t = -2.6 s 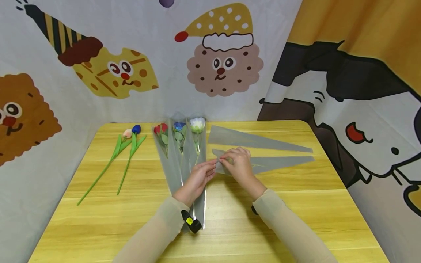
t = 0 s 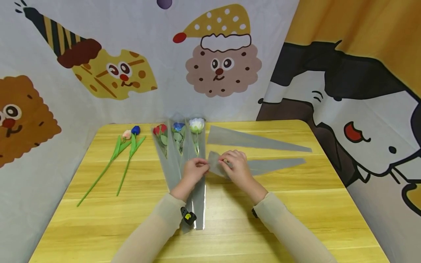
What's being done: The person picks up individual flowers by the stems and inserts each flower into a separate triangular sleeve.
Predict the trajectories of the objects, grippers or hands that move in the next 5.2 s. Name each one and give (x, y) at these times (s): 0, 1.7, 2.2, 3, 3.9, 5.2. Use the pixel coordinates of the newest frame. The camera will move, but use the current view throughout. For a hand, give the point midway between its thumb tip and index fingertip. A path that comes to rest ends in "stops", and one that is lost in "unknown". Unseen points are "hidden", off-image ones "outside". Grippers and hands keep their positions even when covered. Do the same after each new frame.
gray triangular flower sleeve: (255, 167) (269, 169) (267, 170) (259, 170) (257, 171) (255, 171)
blue tulip: (130, 156) (133, 155) (119, 141) (148, 142) (164, 147) (183, 153)
left hand: (210, 166) (127, 180) (143, 161) (177, 152) (191, 154) (201, 158)
right hand: (220, 162) (234, 158) (231, 158) (220, 161) (218, 161) (216, 161)

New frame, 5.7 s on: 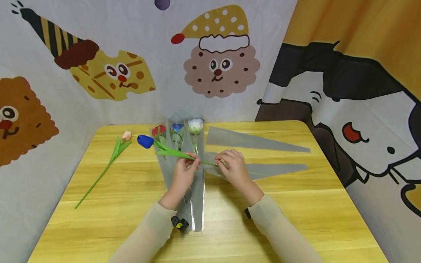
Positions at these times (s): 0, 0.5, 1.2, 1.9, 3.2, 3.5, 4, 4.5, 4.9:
blue tulip: (182, 155) (181, 155) (182, 158) (182, 160) (192, 161) (193, 160) (197, 160) (199, 158) (201, 159)
left hand: (199, 159) (197, 158) (200, 160) (200, 160) (204, 161) (204, 161) (201, 157) (193, 155) (189, 153)

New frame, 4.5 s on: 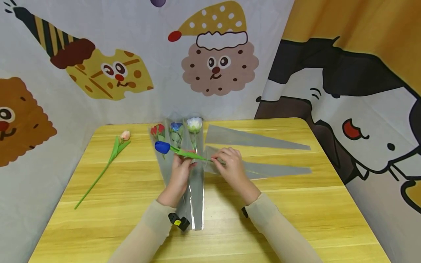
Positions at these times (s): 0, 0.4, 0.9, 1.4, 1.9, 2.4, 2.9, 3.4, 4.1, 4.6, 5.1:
blue tulip: (198, 157) (200, 158) (202, 158) (203, 160) (209, 160) (212, 162) (216, 164) (218, 163) (219, 164) (226, 164) (231, 164)
left hand: (192, 154) (188, 152) (183, 152) (179, 150) (187, 154) (192, 156) (198, 157) (200, 159) (188, 157) (194, 159) (196, 160)

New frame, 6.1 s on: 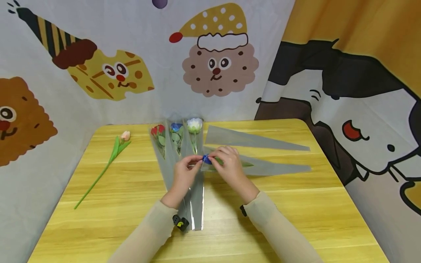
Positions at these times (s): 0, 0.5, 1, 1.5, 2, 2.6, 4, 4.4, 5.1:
gray triangular flower sleeve: (253, 167) (253, 166) (253, 165) (252, 165) (241, 159) (220, 150) (169, 173) (166, 179) (162, 181)
blue tulip: (239, 164) (243, 164) (244, 164) (244, 163) (233, 155) (216, 145) (159, 154) (157, 158) (152, 157)
left hand: (203, 160) (202, 162) (198, 168) (205, 165) (196, 160) (201, 152) (159, 165) (155, 168) (147, 164)
right hand: (209, 158) (208, 158) (209, 156) (209, 154) (239, 147) (230, 146) (179, 188) (175, 190) (168, 195)

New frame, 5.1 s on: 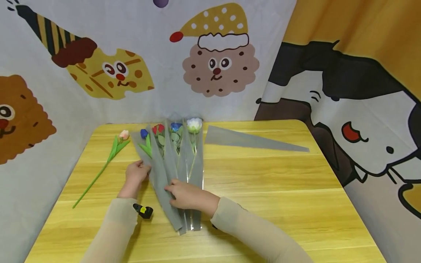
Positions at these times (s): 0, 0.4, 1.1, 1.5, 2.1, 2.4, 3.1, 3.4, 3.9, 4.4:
gray triangular flower sleeve: (252, 141) (252, 141) (253, 141) (253, 142) (266, 161) (266, 162) (267, 161) (264, 165) (255, 166) (257, 165)
left hand: (146, 163) (145, 166) (165, 159) (192, 160) (205, 164) stops
right hand: (168, 195) (176, 189) (237, 149) (244, 151) (241, 159) (235, 156) (236, 160) (231, 159) (217, 166) (215, 165)

